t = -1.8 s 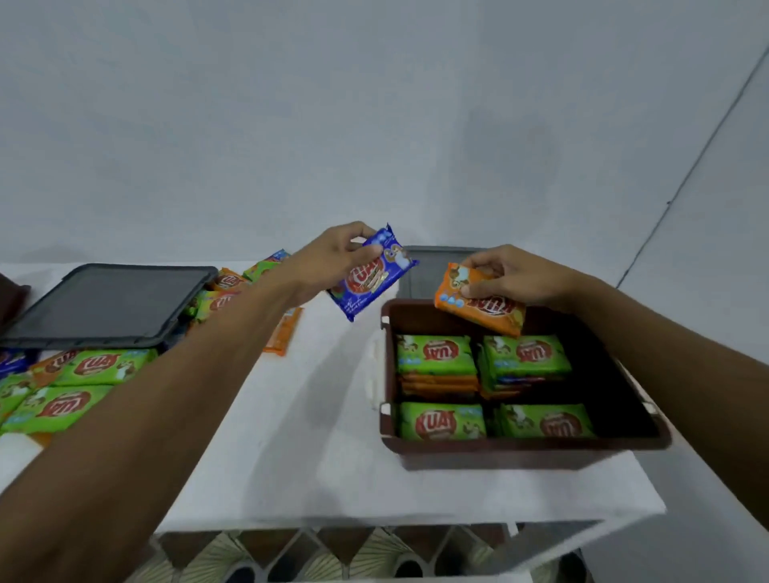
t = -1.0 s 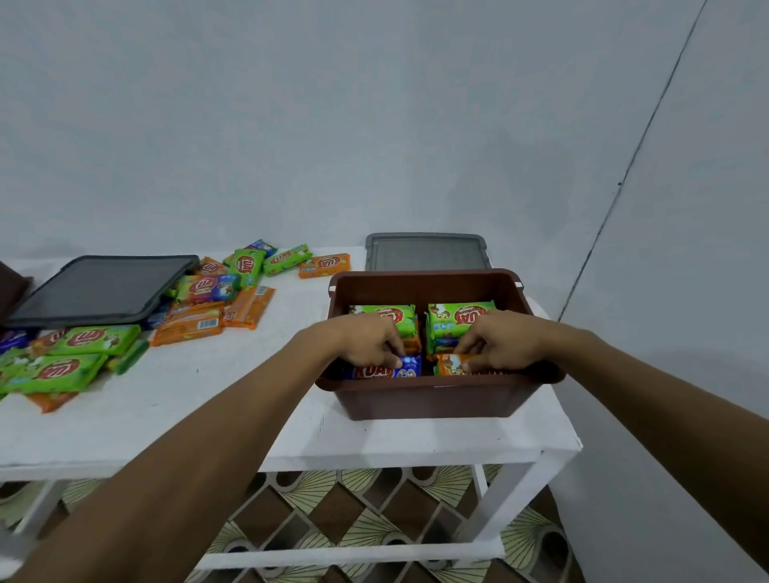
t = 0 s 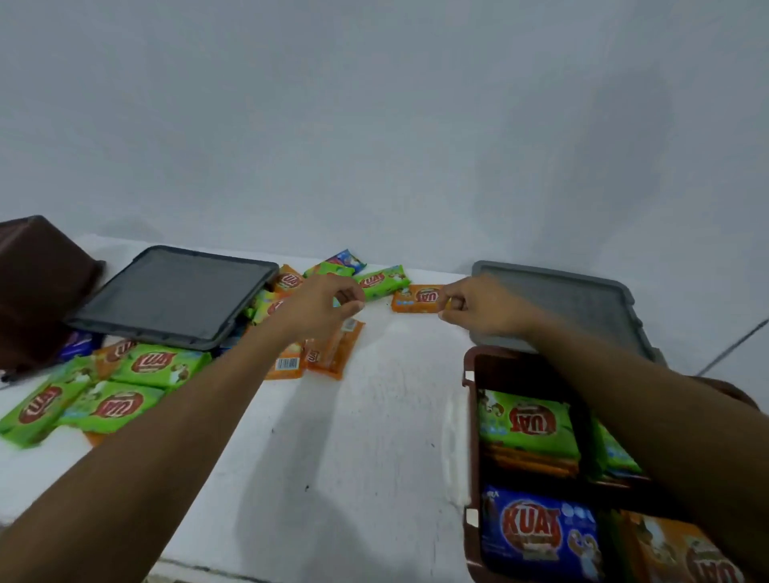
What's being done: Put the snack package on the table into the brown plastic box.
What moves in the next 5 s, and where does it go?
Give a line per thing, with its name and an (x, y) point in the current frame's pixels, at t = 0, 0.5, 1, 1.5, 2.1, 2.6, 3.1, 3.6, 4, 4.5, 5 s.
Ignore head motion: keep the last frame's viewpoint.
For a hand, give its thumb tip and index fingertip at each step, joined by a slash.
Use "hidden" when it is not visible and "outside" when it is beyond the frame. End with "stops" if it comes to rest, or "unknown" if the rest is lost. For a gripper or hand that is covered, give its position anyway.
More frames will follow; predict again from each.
green snack package: (380, 282) (387, 278) (399, 273) (489, 314) (539, 411) (540, 418) (539, 413) (530, 415) stops
orange snack package: (419, 299) (418, 298) (454, 300) (617, 361) (665, 428) (666, 435) (651, 436) (660, 436) stops
orange snack package: (284, 362) (284, 362) (284, 362) (284, 362) (284, 362) (284, 362) (284, 362) (284, 362) (284, 362) (269, 369) (247, 388)
orange snack package: (334, 347) (334, 347) (334, 347) (334, 347) (334, 347) (334, 347) (334, 347) (334, 347) (334, 347) (335, 355) (332, 380)
left hand: (359, 302)/(361, 304) (380, 293)/(378, 272) (408, 290)/(398, 271) (510, 286)/(492, 310) (565, 399)/(564, 380) (574, 429)/(564, 398) (546, 451)/(564, 393) (464, 377)/(457, 363) (289, 385)/(295, 358) (270, 377)/(279, 356) (257, 357)/(242, 380)
right hand: (442, 314)/(442, 316) (424, 305)/(422, 280) (452, 307)/(451, 288) (607, 347)/(605, 346) (657, 421)/(637, 398) (661, 430)/(635, 398) (645, 468)/(629, 403) (569, 401)/(560, 390) (374, 366)/(371, 358) (334, 372)/(333, 370) (308, 384)/(354, 360)

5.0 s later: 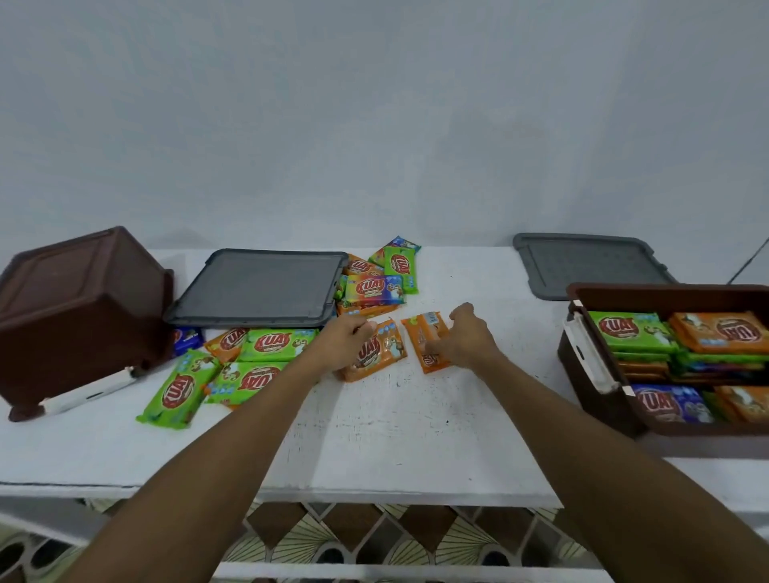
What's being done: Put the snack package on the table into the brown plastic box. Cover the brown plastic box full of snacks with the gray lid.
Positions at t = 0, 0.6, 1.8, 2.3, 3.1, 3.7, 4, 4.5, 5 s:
orange snack package: (371, 351) (440, 309) (669, 396) stops
orange snack package: (430, 341) (561, 273) (763, 395) outside stops
gray plastic lid: (592, 264) (592, 264) (592, 264) (592, 264) (592, 264) (603, 252) (597, 260) (530, 251) (464, 298)
left hand: (376, 323)/(367, 344) (444, 281)/(441, 297) (680, 379)/(667, 383) (652, 342)/(645, 328) (589, 231)/(578, 241) (552, 227)/(527, 230) (541, 244)/(531, 252) (450, 269)/(451, 253) (393, 310)/(396, 295)
right hand: (419, 343)/(451, 320) (563, 221)/(529, 264) (767, 383)/(724, 376) (735, 341)/(722, 327) (671, 241)/(667, 246) (660, 233)/(672, 235) (664, 243)/(661, 260) (616, 205)/(595, 234) (514, 256)/(528, 281)

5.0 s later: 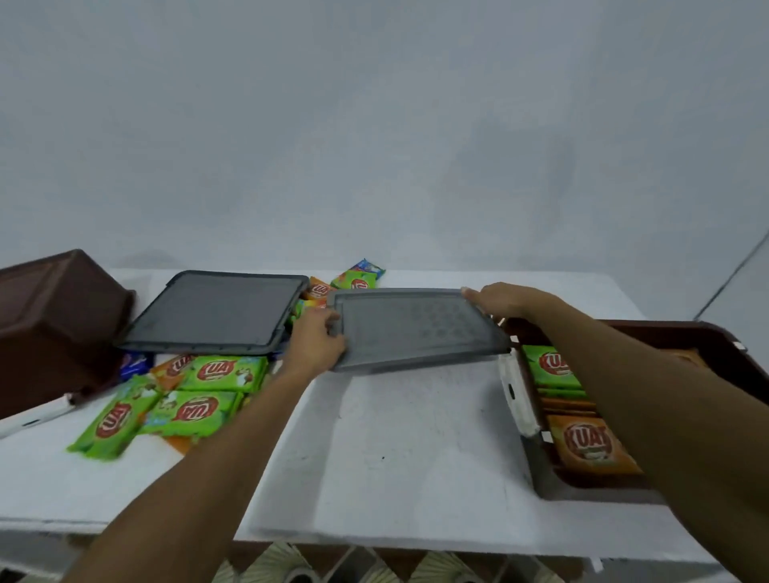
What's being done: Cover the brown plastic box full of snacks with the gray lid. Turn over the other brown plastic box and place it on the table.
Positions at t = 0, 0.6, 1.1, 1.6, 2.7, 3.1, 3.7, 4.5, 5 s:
gray plastic lid: (416, 327) (418, 355) (423, 402) (439, 394) stops
brown plastic box: (55, 333) (55, 333) (55, 333) (55, 333) (55, 333) (87, 339) (90, 360) (28, 362) (28, 385)
green snack package: (117, 418) (117, 418) (117, 418) (117, 418) (172, 402) (134, 414) stops
green snack package: (191, 412) (191, 412) (191, 412) (191, 412) (224, 388) (219, 398) stops
left hand: (337, 341)/(344, 324) (359, 364)/(361, 336) (325, 405)/(339, 401) (167, 412)/(173, 390) (176, 385)/(185, 347) outside outside outside outside
right hand: (461, 287)/(480, 311) (402, 331)/(422, 332) (394, 359)/(414, 391) (273, 392)/(290, 372) (236, 366)/(257, 352) (77, 363)/(106, 344) (16, 357)/(79, 359) (26, 338)/(62, 345) (15, 368)/(80, 330)

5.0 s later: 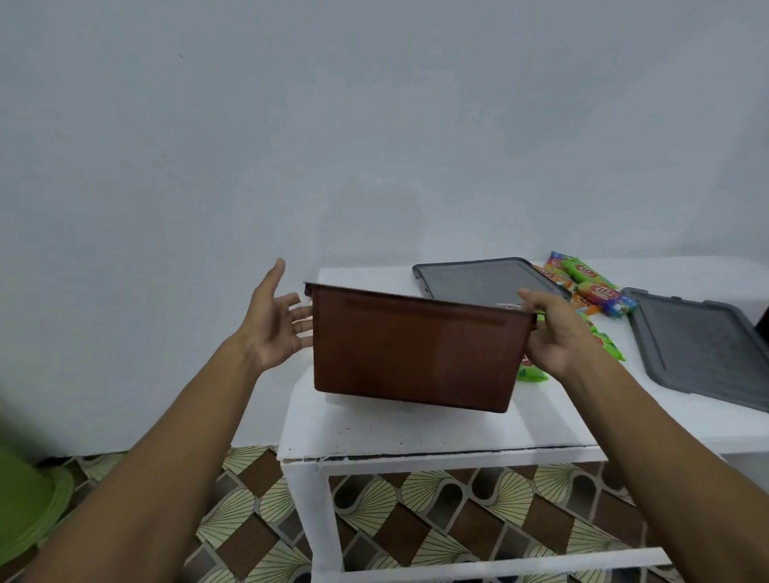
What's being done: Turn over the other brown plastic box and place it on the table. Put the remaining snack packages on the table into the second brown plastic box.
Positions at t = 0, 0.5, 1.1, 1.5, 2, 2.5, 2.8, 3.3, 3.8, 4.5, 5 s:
brown plastic box: (418, 347) (411, 362) (412, 351) (410, 349) (414, 342) stops
green snack package: (532, 370) (532, 370) (532, 370) (532, 370) (532, 370) (537, 354) (564, 321) (449, 290) (379, 339) (372, 349) (376, 339)
green snack package: (604, 344) (604, 344) (604, 344) (604, 344) (599, 349) (619, 358) (618, 339) (544, 291) (449, 336) (437, 365) (438, 351)
left hand: (293, 265)/(321, 298) (338, 305)/(331, 314) (327, 298)/(322, 306) (369, 288)/(348, 266) (557, 312)/(536, 305) (534, 356)/(506, 326) (555, 319)/(550, 309) (447, 280)/(449, 281) (381, 333)/(391, 333) (377, 365)/(385, 336) (409, 336)/(402, 324)
right hand: (515, 313)/(510, 290) (507, 316)/(491, 319) (503, 313)/(489, 330) (517, 305)/(506, 323) (594, 357)/(592, 334) (604, 351)/(595, 325) (605, 328)/(599, 320) (541, 282)/(529, 266) (444, 321)/(435, 314) (434, 369)/(430, 341) (445, 327)/(448, 317)

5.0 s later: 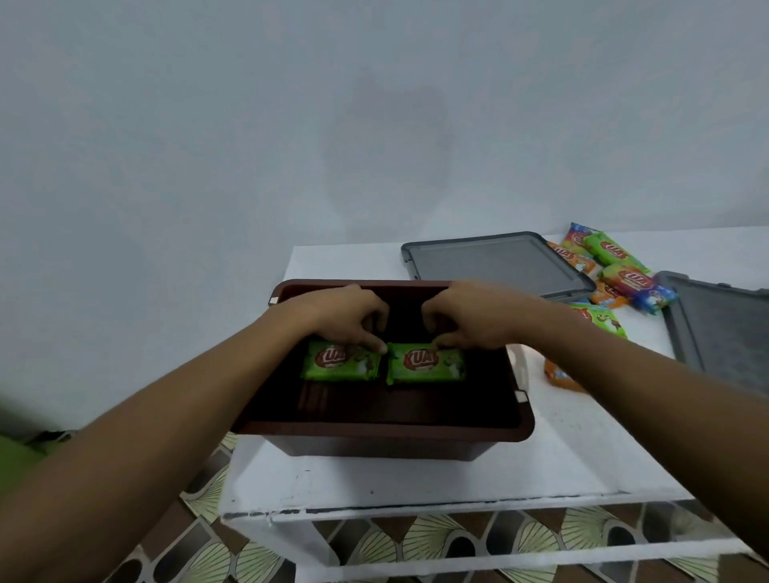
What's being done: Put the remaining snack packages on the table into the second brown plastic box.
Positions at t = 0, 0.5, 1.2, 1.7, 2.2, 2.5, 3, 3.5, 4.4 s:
green snack package: (341, 361) (360, 361) (360, 361) (360, 361) (360, 361) (360, 361) (360, 361) (355, 362) (347, 370)
orange snack package: (562, 376) (562, 376) (589, 380) (585, 293) (392, 327) (337, 393) (332, 408) stops
green snack package: (597, 319) (584, 322) (658, 336) (663, 291) (502, 267) (433, 352) (431, 404) (429, 412) (429, 412)
left hand: (387, 351)/(380, 333) (575, 299)/(562, 290) (600, 394)/(584, 359) (588, 291)/(592, 260) (371, 305)/(376, 298) (342, 381)/(363, 380) (341, 403)/(351, 397) (353, 380)/(355, 379) (574, 311)/(566, 319)
right hand: (432, 342)/(438, 328) (609, 348)/(593, 322) (659, 339)/(642, 323) (654, 280)/(645, 277) (489, 257)/(483, 254) (420, 349)/(417, 342) (418, 396)/(397, 384) (417, 363)/(409, 355) (612, 363)/(602, 337)

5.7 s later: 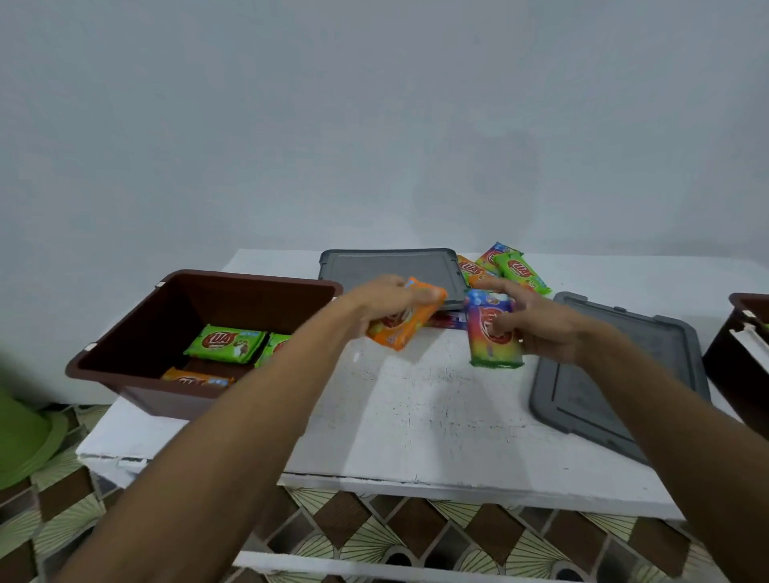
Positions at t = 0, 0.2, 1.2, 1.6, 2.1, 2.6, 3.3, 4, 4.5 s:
orange snack package: (405, 314) (356, 280) (225, 340) (224, 340) stops
rainbow snack package: (494, 328) (450, 319) (282, 344) (284, 344) stops
rainbow snack package: (446, 321) (446, 321) (446, 321) (446, 321) (446, 321) (446, 321) (459, 315) (440, 307) (285, 281)
rainbow snack package: (522, 303) (522, 303) (522, 303) (522, 303) (522, 303) (522, 303) (519, 305) (518, 305) (400, 277)
left hand: (438, 293)/(418, 296) (373, 256)/(374, 267) (239, 319)/(245, 306) (224, 340)/(251, 318) (255, 306)/(267, 301) (422, 308)/(420, 306) (461, 333)/(464, 302) (452, 275)/(441, 296) (308, 255)/(309, 267)
right hand: (483, 330)/(472, 291) (443, 302)/(449, 283) (277, 324)/(281, 317) (280, 348)/(290, 331) (289, 306)/(297, 308) (507, 334)/(507, 325) (513, 319)/(530, 285) (509, 286)/(514, 285) (379, 259)/(382, 263)

